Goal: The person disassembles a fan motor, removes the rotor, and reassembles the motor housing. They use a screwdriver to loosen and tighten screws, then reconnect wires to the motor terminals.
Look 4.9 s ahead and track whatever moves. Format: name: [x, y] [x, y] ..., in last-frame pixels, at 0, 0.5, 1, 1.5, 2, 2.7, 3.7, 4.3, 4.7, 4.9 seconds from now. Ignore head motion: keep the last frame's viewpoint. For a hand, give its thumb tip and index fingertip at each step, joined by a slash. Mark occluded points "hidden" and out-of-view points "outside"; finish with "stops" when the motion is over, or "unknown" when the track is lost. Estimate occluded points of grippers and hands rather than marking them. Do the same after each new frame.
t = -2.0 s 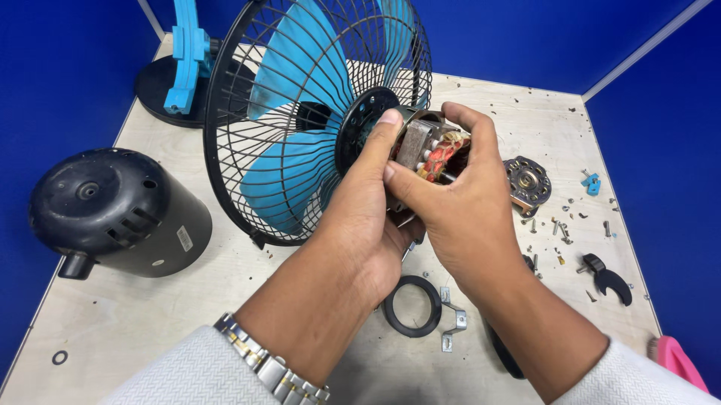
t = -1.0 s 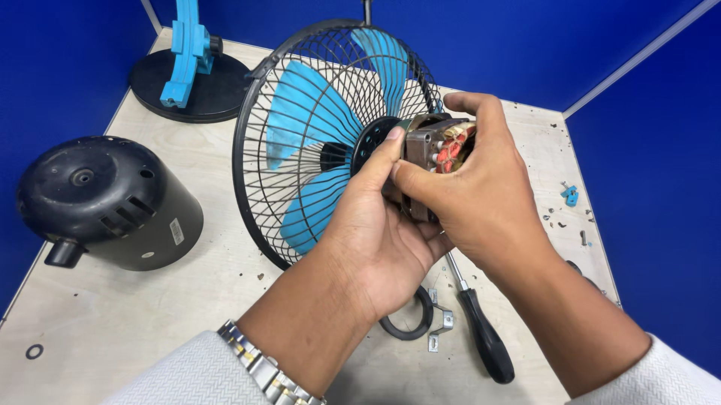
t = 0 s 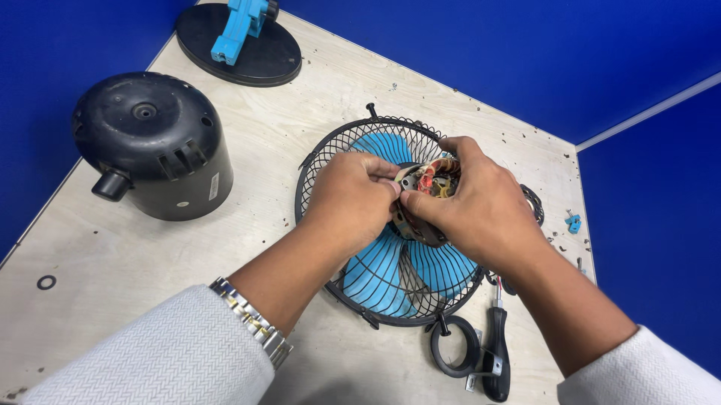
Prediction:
fan head with black cage, blue blades and motor: [397, 223] [398, 225] [406, 225] [418, 227] [414, 228] [404, 230] [409, 235] [409, 237] [416, 235] [420, 234]
brass-coloured perforated motor end cover: [532, 207] [532, 207] [532, 207] [562, 208] [508, 191] [464, 198] [464, 201] stops
left hand: [396, 185]/[404, 176] [398, 177]/[390, 199] [401, 180]/[391, 203] [400, 178]/[396, 200] [388, 165]/[396, 191] [401, 176]/[398, 192] [400, 185]/[397, 196] [404, 184]/[396, 200] [399, 185]/[387, 203] [401, 182]/[394, 200]
right hand: [408, 200]/[450, 145] [408, 204]/[453, 161] [539, 208]/[576, 169] [532, 237]/[569, 188] [452, 231]/[514, 161] [423, 239]/[485, 172] [455, 248]/[471, 159] [454, 254]/[472, 160] [512, 266]/[528, 210] [562, 284]/[561, 262]

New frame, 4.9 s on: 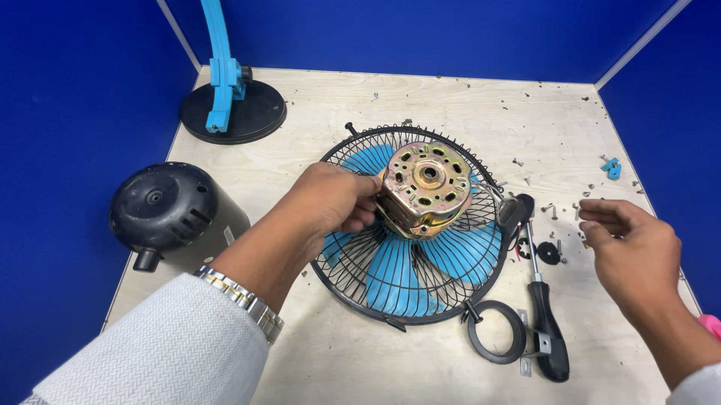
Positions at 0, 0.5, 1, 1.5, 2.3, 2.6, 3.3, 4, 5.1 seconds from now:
fan head with black cage, blue blades and motor: [410, 223] [407, 224] [406, 225] [396, 225] [403, 232] [408, 235] [413, 237] [416, 234] [428, 226]
brass-coloured perforated motor end cover: [427, 182] [427, 182] [427, 182] [427, 182] [433, 186] [440, 189] [442, 192] [441, 191] [436, 188]
small metal screw: hidden hidden [442, 99] hidden hidden hidden [399, 177] hidden hidden
left hand: [375, 181]/[377, 199] [371, 182]/[377, 186] [363, 152]/[378, 174] [355, 164]/[372, 165] [366, 167]/[362, 175] [379, 178]/[377, 167] [399, 175]/[395, 177] [397, 179]/[389, 199] [385, 183]/[386, 193]
right hand: [590, 227]/[584, 204] [503, 191]/[495, 181] [459, 104]/[450, 94] [372, 166]/[363, 159] [424, 185]/[425, 145] [431, 193]/[430, 149] [431, 201]/[436, 150] [428, 199]/[432, 149] [428, 202]/[420, 140]

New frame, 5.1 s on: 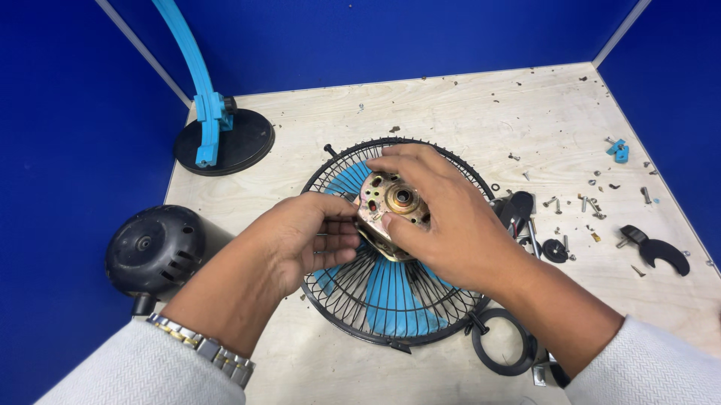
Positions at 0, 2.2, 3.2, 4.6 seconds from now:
fan head with black cage, blue blades and motor: [399, 242] [355, 187] [356, 207] [325, 218]
brass-coloured perforated motor end cover: [395, 205] [346, 147] [361, 148] [308, 171]
left hand: [355, 204]/[358, 214] [306, 148]/[324, 150] [331, 170]/[334, 184] [300, 190]/[319, 192]
right hand: [390, 220]/[376, 160] [378, 115]/[376, 124] [383, 144]/[372, 135] [327, 194]/[308, 178]

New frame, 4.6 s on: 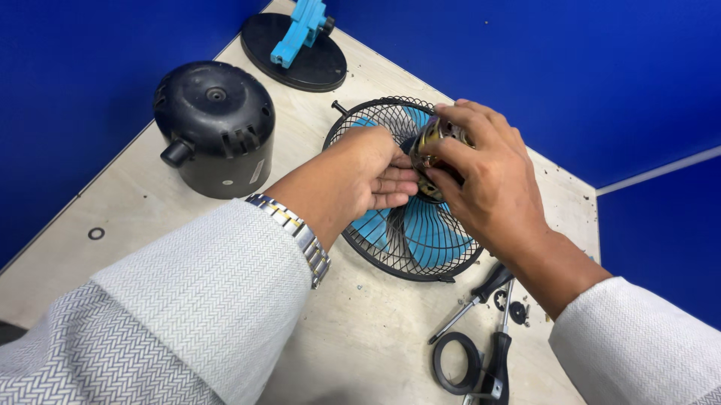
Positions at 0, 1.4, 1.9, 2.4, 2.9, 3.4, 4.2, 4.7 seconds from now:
brass-coloured perforated motor end cover: [439, 142] [450, 136] [450, 135] [448, 130] [471, 134] [475, 132] [466, 140] [463, 147]
left hand: [397, 149]/[411, 162] [400, 147]/[409, 130] [401, 157]/[412, 152] [405, 163]/[419, 154] [410, 167]/[418, 153] [421, 164]/[414, 143] [398, 154]/[405, 142] [428, 142]/[418, 158]
right hand: [431, 172]/[432, 148] [457, 149]/[449, 135] [450, 154]/[443, 129] [456, 150]/[439, 135] [458, 169]/[462, 92] [458, 171]/[466, 88] [448, 183]/[460, 94] [444, 191]/[454, 104]

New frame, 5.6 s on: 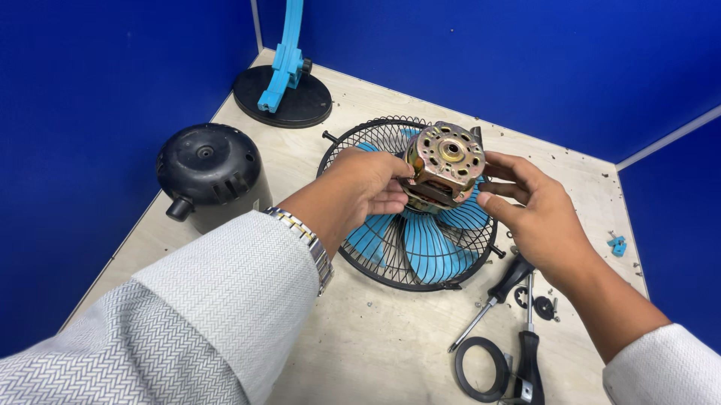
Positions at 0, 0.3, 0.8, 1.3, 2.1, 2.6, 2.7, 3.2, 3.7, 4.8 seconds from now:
brass-coloured perforated motor end cover: [447, 156] [446, 159] [448, 162] [458, 165] [458, 165] [458, 165] [458, 165] [458, 165] [432, 163] [437, 171]
tiny metal nut: hidden hidden hidden hidden hidden [493, 289] [468, 255] hidden hidden hidden
left hand: [407, 170]/[400, 179] [404, 172]/[399, 180] [405, 174]/[403, 187] [406, 178]/[405, 189] [409, 180]/[414, 195] [402, 190]/[406, 203] [415, 214]/[416, 224] [403, 205]/[403, 211] [389, 176]/[393, 182] [395, 150]/[401, 159]
right hand: [480, 197]/[484, 158] [487, 171]/[473, 160] [475, 186]/[475, 163] [594, 292]/[594, 277] [492, 316]/[495, 318] [496, 292]/[498, 296] [474, 259]/[472, 262] [473, 204]/[474, 195] [431, 209]/[407, 131] [425, 185]/[432, 168]

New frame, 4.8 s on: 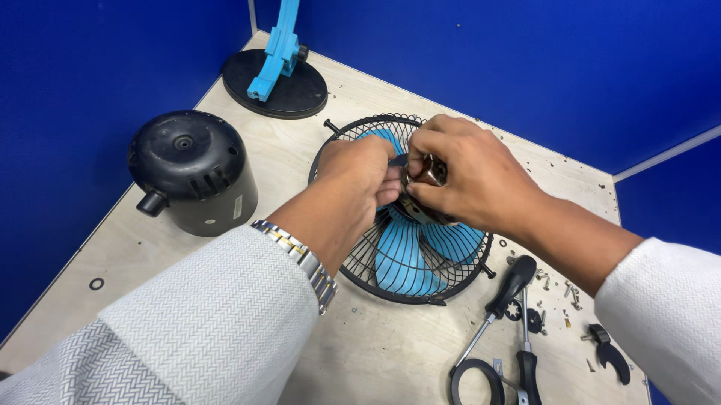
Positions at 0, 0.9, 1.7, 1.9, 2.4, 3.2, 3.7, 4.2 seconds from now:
fan head with black cage, blue blades and motor: [402, 209] [395, 224] [385, 182] [416, 107] [422, 126] [413, 144] [408, 143] [406, 142]
brass-coloured perforated motor end cover: [430, 174] [459, 189] [476, 207] [473, 192] [450, 213] [451, 221] [445, 222] [444, 219]
left hand: [388, 149]/[393, 158] [395, 138]/[400, 148] [458, 112]/[455, 132] [486, 88]/[476, 96] [433, 136]/[425, 136] [424, 171]/[422, 173] [413, 171]/[414, 175] [409, 168]/[409, 174]
right hand: [417, 189]/[425, 171] [423, 157]/[413, 153] [470, 159]/[467, 154] [487, 150]/[500, 125] [466, 196]/[479, 170] [439, 216]/[463, 187] [434, 217]/[460, 189] [430, 209]/[457, 180]

